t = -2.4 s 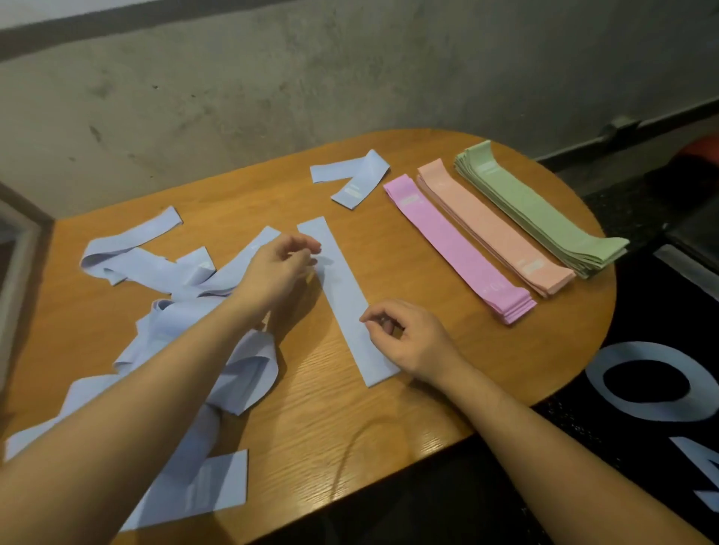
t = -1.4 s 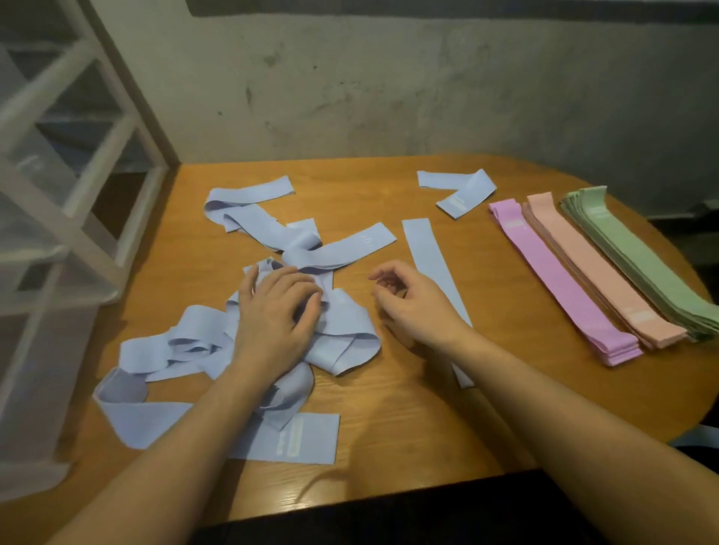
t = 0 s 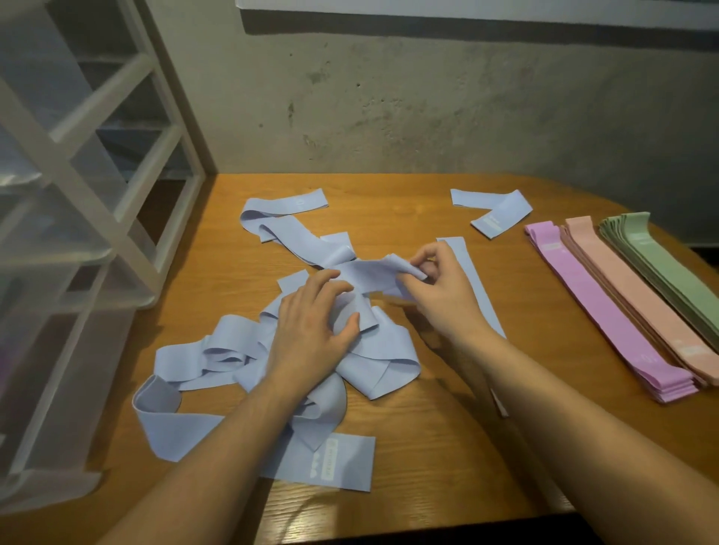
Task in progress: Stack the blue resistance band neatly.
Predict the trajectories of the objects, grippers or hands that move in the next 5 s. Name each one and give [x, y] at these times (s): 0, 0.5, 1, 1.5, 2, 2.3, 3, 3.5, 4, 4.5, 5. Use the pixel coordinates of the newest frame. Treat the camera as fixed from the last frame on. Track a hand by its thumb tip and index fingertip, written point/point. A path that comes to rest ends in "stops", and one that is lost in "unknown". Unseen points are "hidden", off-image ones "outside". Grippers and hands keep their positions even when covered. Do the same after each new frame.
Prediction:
blue resistance band: [371, 275] [422, 285] [482, 309] [469, 323] [472, 299] [480, 293] [453, 309] [444, 323] [450, 326] [459, 340] [459, 340]
left hand: [356, 315]/[349, 291] [415, 311]/[405, 251] [523, 316]/[501, 287] [482, 288]/[491, 262] [487, 257]/[468, 219] [499, 222]/[498, 211] [464, 229]/[465, 229] [447, 235]/[453, 230] [450, 243]/[452, 234] [456, 262]/[458, 258] [456, 263]/[457, 260]
right hand: [401, 275]/[410, 262] [455, 282]/[452, 270] [498, 319]/[502, 323] [490, 318]/[493, 320] [497, 300]/[500, 269] [510, 284]/[501, 284] [505, 339]/[502, 321] [501, 340]/[503, 319] [518, 326]/[510, 311] [511, 247]/[493, 229] [489, 235]/[477, 215]

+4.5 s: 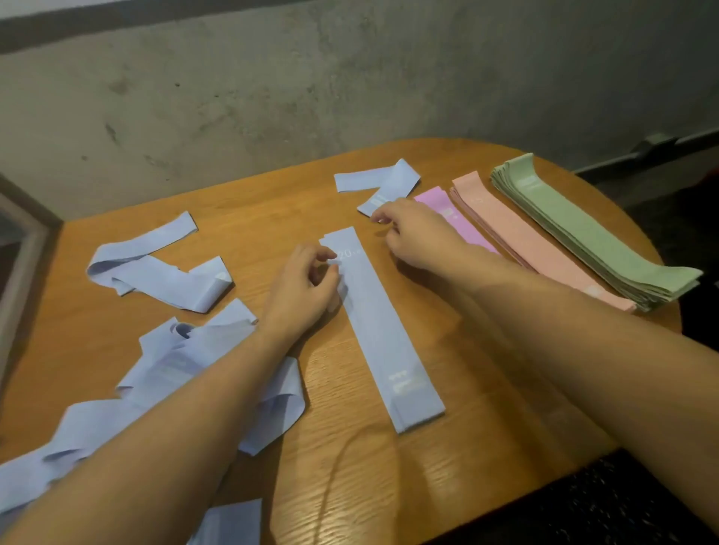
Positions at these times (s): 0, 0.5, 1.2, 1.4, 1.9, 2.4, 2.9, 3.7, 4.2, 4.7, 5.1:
blue resistance band: [389, 182] [385, 177] [369, 176] [361, 173] [371, 213] [392, 272] [369, 307] [381, 331] [384, 333] [360, 347] [360, 347]
left hand: [334, 264]/[336, 258] [334, 264]/[336, 260] [336, 268]/[338, 262] [335, 262]/[331, 242] [372, 195]/[353, 152] [344, 195]/[360, 158] [329, 243]/[326, 208] [324, 242]/[335, 227] [327, 245]/[327, 227] [281, 314]/[294, 307] [195, 397]/[204, 365]
right hand: [391, 230]/[372, 214] [377, 218]/[362, 198] [366, 199]/[367, 195] [364, 170]/[360, 169] [375, 120]/[356, 107] [383, 282]/[377, 262] [396, 344]/[397, 343] [407, 358]/[401, 344] [411, 355]/[397, 325] [407, 353]/[399, 327] [340, 372]/[325, 357]

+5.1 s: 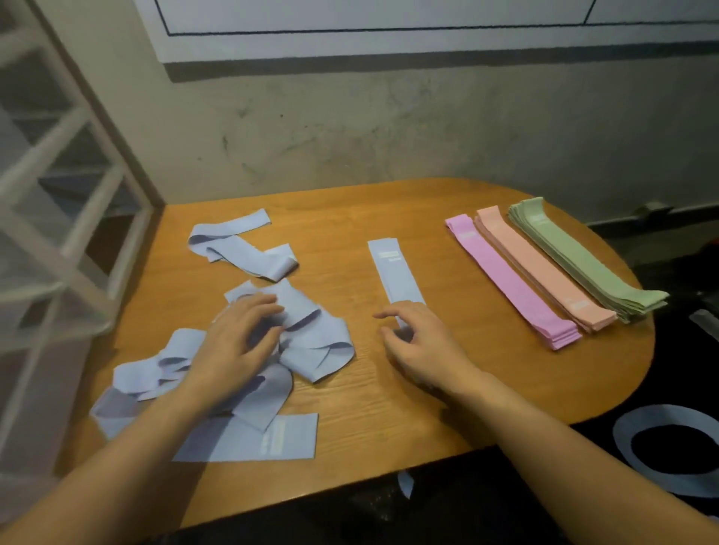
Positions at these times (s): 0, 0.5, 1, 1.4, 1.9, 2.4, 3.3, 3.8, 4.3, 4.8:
blue resistance band: [281, 309] [281, 309] [286, 316] [293, 313] [293, 313] [364, 294] [368, 314] [388, 319] [392, 264] [405, 275]
left hand: [280, 329]/[282, 312] [277, 346]/[272, 311] [278, 344]/[271, 303] [270, 344]/[274, 321] [264, 339]/[270, 328] [328, 321]/[326, 288] [339, 257]/[360, 271] [363, 259]/[367, 252] [360, 218]/[369, 209] [379, 218]/[377, 196]
right hand: [384, 330]/[374, 317] [286, 317]/[271, 287] [293, 316]/[296, 305] [296, 325]/[285, 291] [312, 313]/[314, 316] [385, 264]/[372, 262] [359, 280]/[355, 282] [388, 269]/[392, 296] [404, 294]/[403, 307] [426, 310]/[421, 294]

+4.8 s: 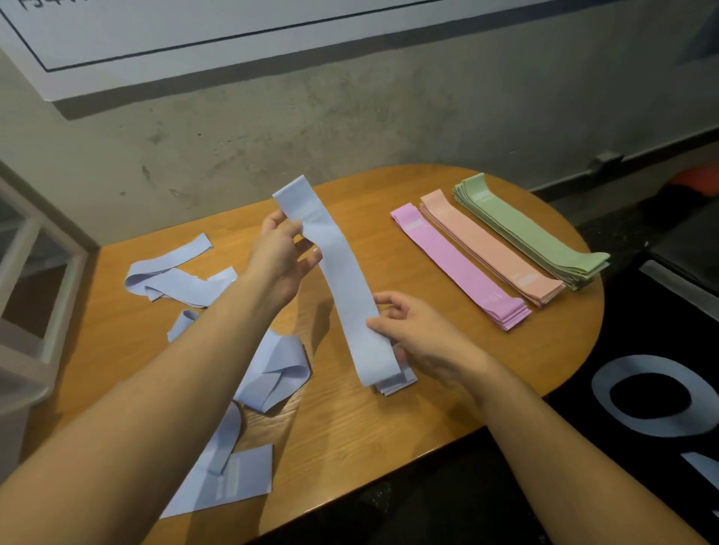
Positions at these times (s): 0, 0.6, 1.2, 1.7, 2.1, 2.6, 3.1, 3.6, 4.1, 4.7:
blue resistance band: [344, 283] [354, 310] stops
blue resistance band: hidden hidden hidden [215, 431] [215, 431] [215, 431] [203, 430] [215, 381] [244, 355] [261, 384]
left hand: [306, 230]/[302, 207] [320, 249]/[318, 239] [319, 260]/[316, 242] [295, 304]/[299, 295] [227, 361]/[227, 340] [205, 389]/[209, 378] [155, 380]/[180, 371] [169, 381]/[172, 355] [226, 383]/[207, 345] [215, 383]/[212, 366]
right hand: [367, 318]/[363, 300] [376, 342]/[378, 311] [381, 341]/[375, 323] [381, 341]/[374, 323] [348, 339]/[334, 325] [232, 377]/[219, 367] [193, 415]/[202, 402] [230, 343]/[227, 354] [268, 324]/[260, 317] [324, 301]/[319, 288]

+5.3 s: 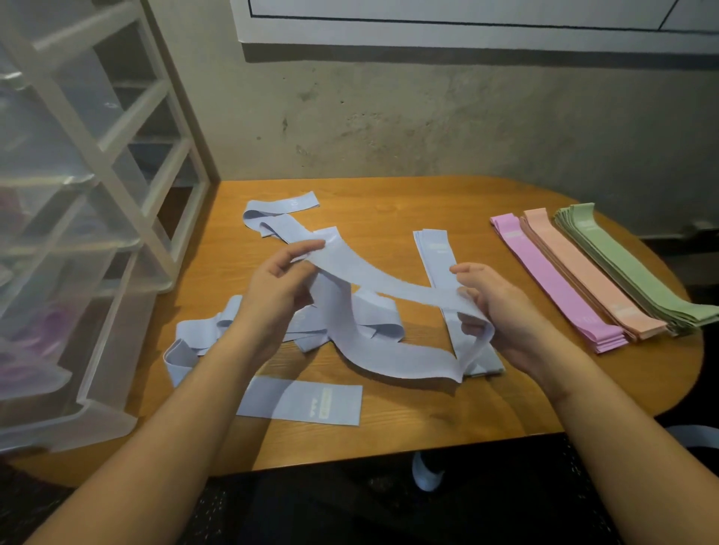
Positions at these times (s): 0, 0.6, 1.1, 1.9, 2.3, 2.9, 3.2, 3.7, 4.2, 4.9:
blue resistance band: [388, 292] [401, 303] [439, 288] [461, 255] [449, 286] [446, 304] [453, 303] stops
left hand: [316, 262]/[326, 246] [395, 247]/[403, 240] [445, 250]/[449, 227] [441, 194]/[454, 182] [437, 228]/[437, 217] [420, 237]/[420, 231] [435, 260]/[434, 252] [426, 279]/[433, 275] [302, 326]/[308, 321] [264, 353]/[268, 348]
right hand: [454, 279]/[443, 274] [424, 259]/[422, 254] [450, 222]/[453, 218] [480, 277]/[475, 281] [466, 319]/[468, 293] [475, 327]/[471, 299] [473, 325]/[474, 295] [478, 319]/[476, 295] [376, 332]/[364, 317] [279, 398]/[287, 386]

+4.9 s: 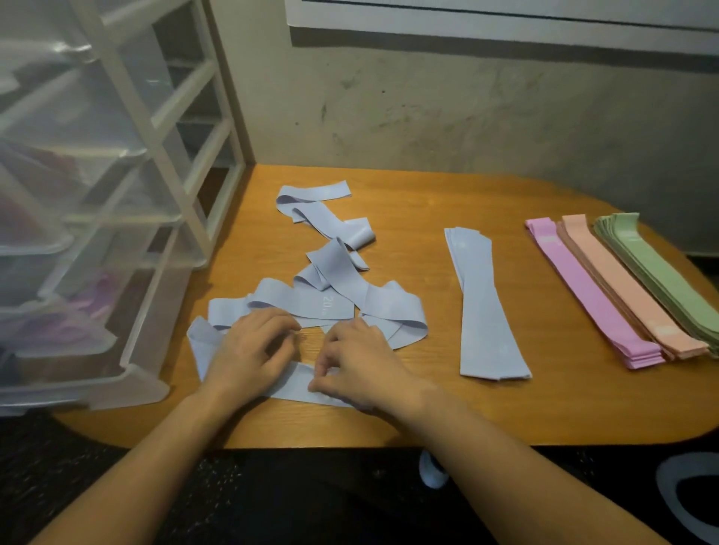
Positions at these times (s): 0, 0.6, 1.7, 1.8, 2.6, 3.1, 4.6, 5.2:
blue resistance band: [292, 383] [313, 375] [446, 289] [455, 281] [463, 297] [460, 309] [476, 307] [482, 307]
left hand: [293, 337]/[296, 332] [332, 375]/[324, 364] [481, 229]/[491, 218] [486, 211]/[494, 199] [472, 248]/[474, 223] [462, 246]/[452, 227] [480, 298]/[479, 299] [494, 305]/[492, 309]
right hand: [305, 382]/[312, 371] [333, 371]/[334, 364] [491, 266]/[458, 269] [488, 288]/[462, 286] [488, 323]/[482, 306] [503, 298]/[510, 280] [513, 323]/[513, 301] [515, 325]/[514, 298]

